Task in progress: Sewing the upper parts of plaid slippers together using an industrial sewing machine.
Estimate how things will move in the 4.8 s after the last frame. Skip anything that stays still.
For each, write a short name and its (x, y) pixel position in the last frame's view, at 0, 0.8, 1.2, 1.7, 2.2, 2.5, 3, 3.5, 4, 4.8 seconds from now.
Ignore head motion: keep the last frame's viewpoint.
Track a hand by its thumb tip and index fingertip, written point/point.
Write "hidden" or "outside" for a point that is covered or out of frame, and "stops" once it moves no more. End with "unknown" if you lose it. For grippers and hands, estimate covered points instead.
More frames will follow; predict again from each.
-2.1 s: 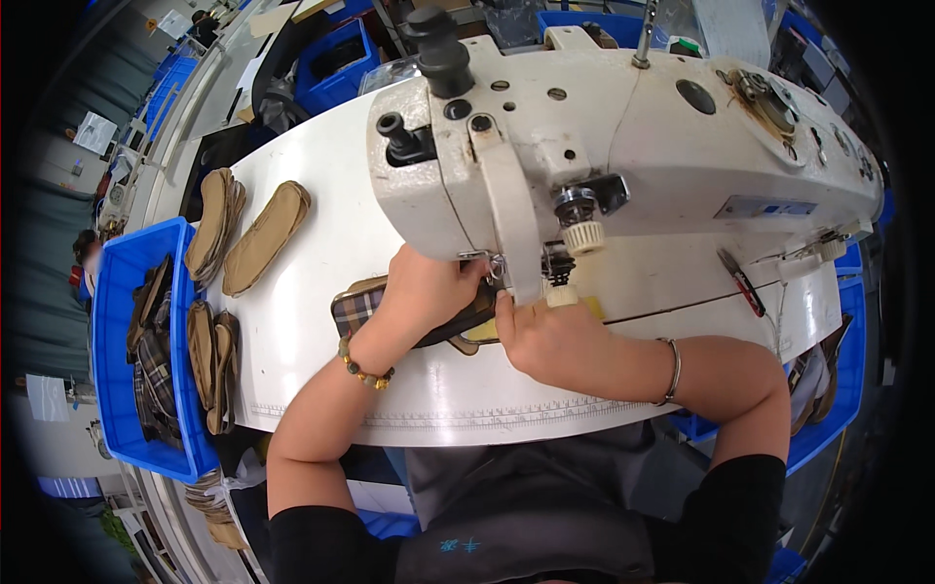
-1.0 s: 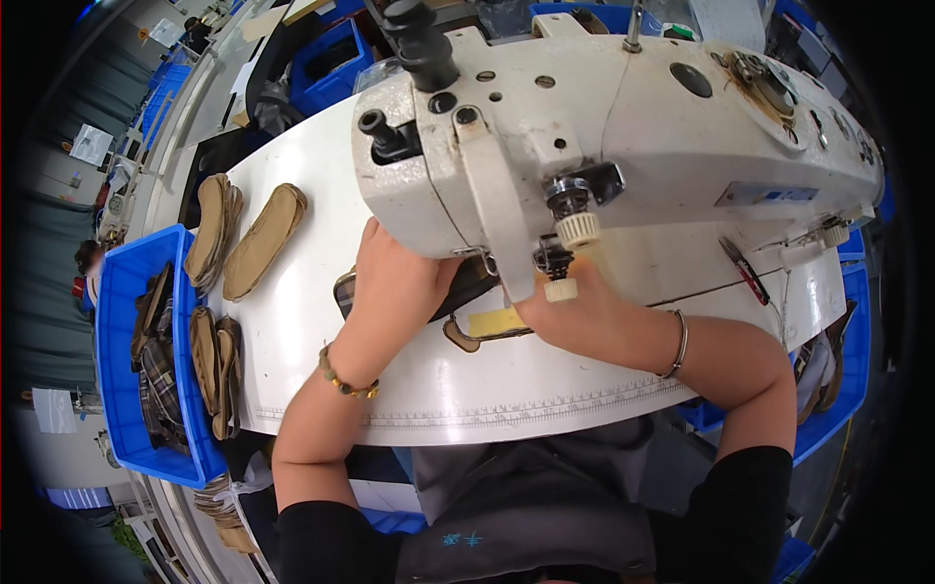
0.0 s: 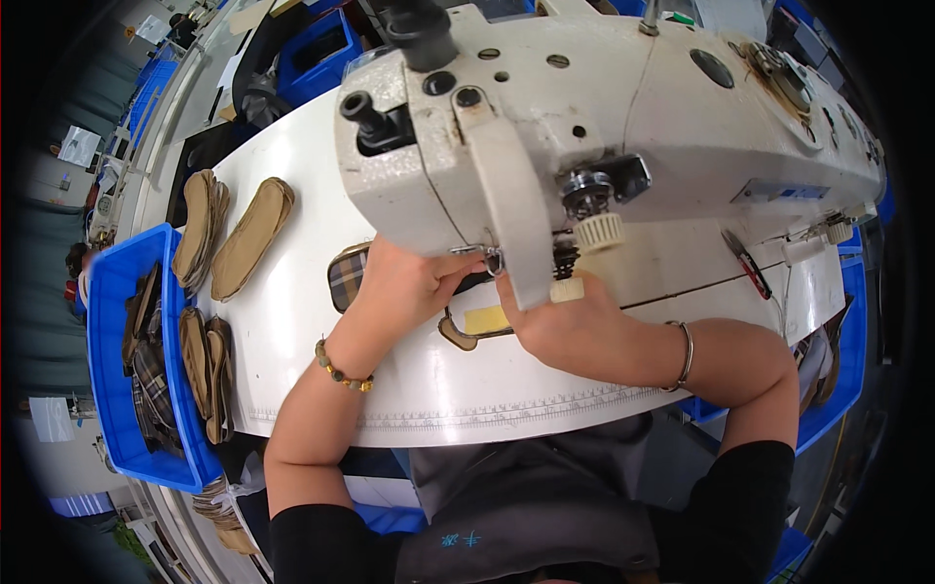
plaid slipper with tan sole: (412, 274) (413, 278) (418, 289) (434, 331) (439, 329) (442, 332) (447, 335) (448, 339) (473, 350) (477, 331)
left hand: (469, 273)/(476, 256) (476, 265)/(480, 243) (476, 260)/(475, 239) (464, 265)/(464, 243) (472, 263)/(472, 236) (473, 264)/(467, 231) (467, 260)/(462, 224) (452, 253)/(448, 234) (474, 301)/(496, 280) (456, 339)/(490, 307)
right hand: (535, 315)/(512, 273) (542, 308)/(512, 275) (534, 300)/(509, 270) (522, 327)/(492, 288) (517, 297)/(491, 271) (522, 304)/(501, 274) (520, 297)/(503, 275) (500, 356)/(501, 341) (520, 354)/(520, 336) (525, 384)/(526, 359)

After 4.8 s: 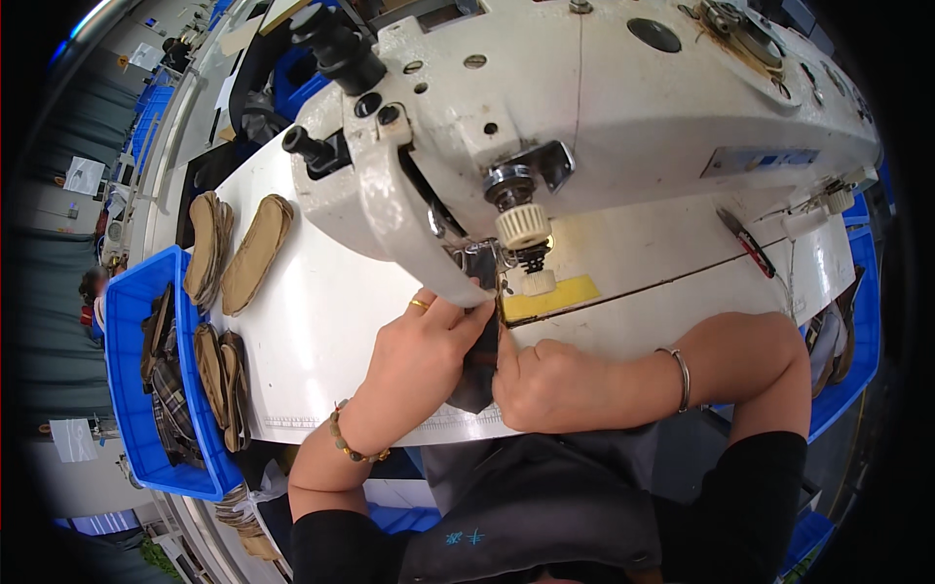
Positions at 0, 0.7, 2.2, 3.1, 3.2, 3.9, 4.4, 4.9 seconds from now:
plaid slipper with tan sole: (473, 330) (475, 318) (464, 282) (443, 268) (440, 261) (473, 285) (474, 278) (472, 275)
left hand: (454, 339)/(484, 306) (473, 339)/(497, 308) (464, 349)/(480, 307) (484, 312)/(491, 284) (482, 301)/(487, 274) (442, 296)/(459, 268) (456, 272)/(460, 268) (448, 264)/(446, 267)
right hand: (525, 379)/(524, 355) (518, 382)/(531, 367) (520, 371)/(517, 343) (517, 347)/(519, 330) (515, 339)/(522, 329) (502, 281)/(504, 271) (507, 272)/(509, 266) (518, 278)/(512, 271)

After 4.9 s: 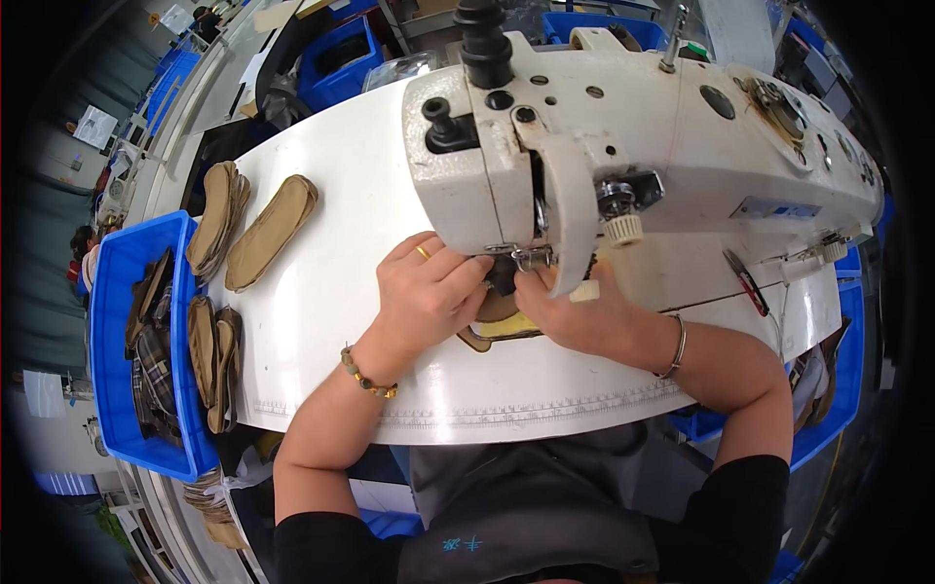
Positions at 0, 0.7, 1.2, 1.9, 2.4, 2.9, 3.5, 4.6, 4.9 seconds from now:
plaid slipper with tan sole: (498, 282) (488, 280) (491, 287) (495, 287) (488, 300) (494, 303) (476, 278) (489, 279) (496, 278)
left hand: (478, 268)/(479, 270) (482, 305)/(466, 290) (498, 305)/(499, 274) (494, 305)/(512, 287) (485, 299)/(493, 283) (497, 300)/(506, 285) (500, 276)/(495, 255) (498, 285)/(499, 267) (497, 281)/(498, 266)
right hand: (537, 291)/(534, 284) (534, 293)/(535, 286) (531, 283)/(533, 277) (531, 309)/(539, 305) (540, 343)/(543, 328) (536, 343)/(531, 321) (538, 324)/(520, 287) (557, 308)/(528, 279) (547, 311)/(526, 276)

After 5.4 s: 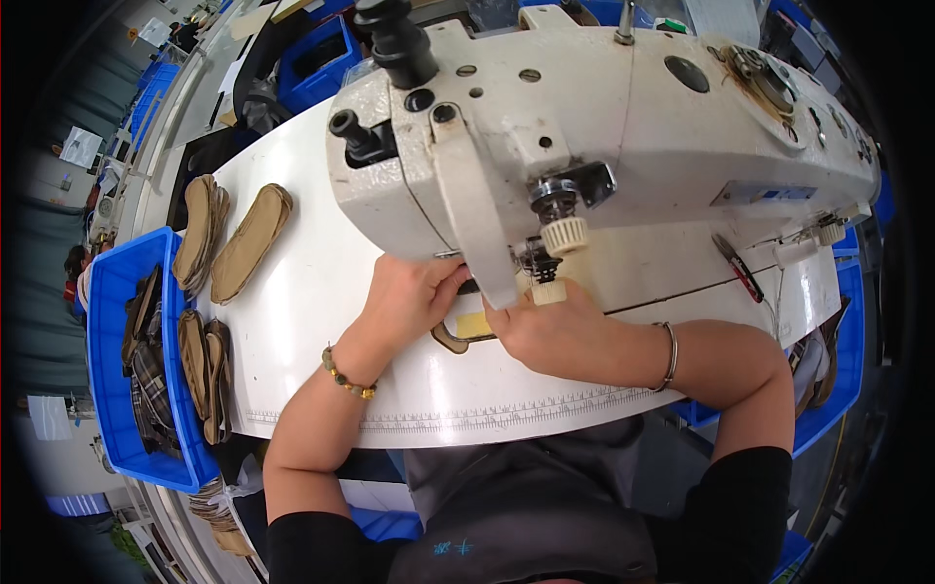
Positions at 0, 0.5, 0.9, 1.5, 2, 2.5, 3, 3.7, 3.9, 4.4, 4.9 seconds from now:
plaid slipper with tan sole: (466, 282) (475, 279) (475, 280) (470, 288) (465, 277) (466, 274) (466, 271) (414, 266) (412, 268) (421, 270) (399, 280)
left hand: (462, 271)/(467, 261) (473, 274)/(464, 266) (471, 279)/(470, 265) (471, 275)/(459, 270) (458, 270)/(444, 264) (452, 271)/(440, 263) (464, 262)/(443, 259) (463, 274)/(446, 246) (462, 270)/(444, 245) (467, 268)/(445, 257) (458, 306)/(470, 272)
right hand: (512, 327)/(489, 292) (521, 323)/(495, 288) (525, 310)/(504, 277) (513, 328)/(488, 290) (505, 327)/(511, 322) (513, 316)/(496, 287) (520, 313)/(496, 279) (498, 340)/(502, 332) stops

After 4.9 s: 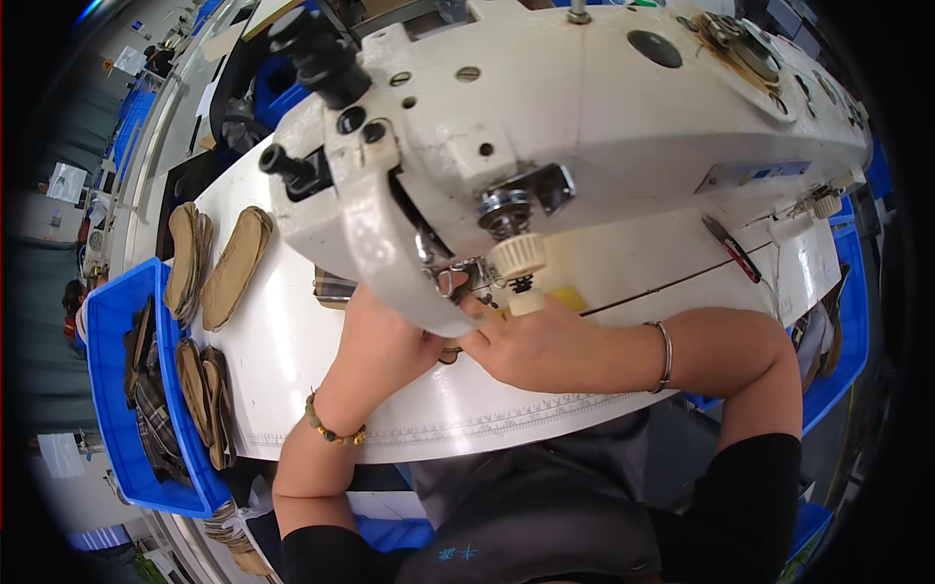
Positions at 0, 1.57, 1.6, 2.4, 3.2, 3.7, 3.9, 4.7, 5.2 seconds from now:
plaid slipper with tan sole: (383, 292) (386, 305) (385, 304) (382, 305) (386, 306) (386, 307) (390, 307) (416, 316) (416, 343)
left hand: (444, 313)/(454, 278) (458, 313)/(470, 283) (457, 312)/(469, 282) (443, 314)/(457, 291) (456, 314)/(469, 283) (450, 307)/(462, 282) (446, 308)/(461, 279) (453, 312)/(463, 283) (415, 293)/(432, 278)
right hand: (486, 342)/(494, 337) (491, 337)/(499, 335) (491, 334)/(500, 332) (487, 342)/(496, 339) (491, 341)/(495, 335) (485, 331)/(488, 322) stops

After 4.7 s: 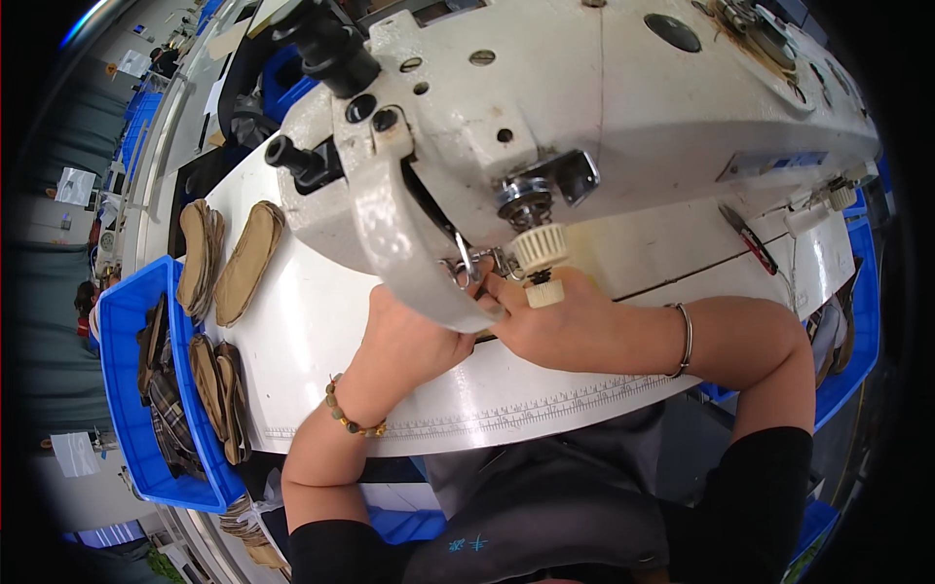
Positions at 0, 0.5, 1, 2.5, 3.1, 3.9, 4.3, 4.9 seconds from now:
plaid slipper with tan sole: (431, 310) (432, 338) (447, 344) (468, 344) (476, 344) (473, 347) (477, 342) (476, 305)
left hand: (469, 305)/(479, 275) (430, 286)/(447, 270) (445, 297)/(474, 276) (423, 306)/(434, 308) (468, 317)/(486, 293) (483, 356)/(500, 331) (493, 354)/(508, 328) (481, 299)/(487, 284)
right hand: (503, 323)/(507, 314) (507, 329)/(501, 314) (506, 335)/(502, 322) (513, 299)/(517, 296) (523, 345)/(536, 341) (530, 387)/(532, 367) (541, 390)/(539, 370) (533, 338)/(539, 326)

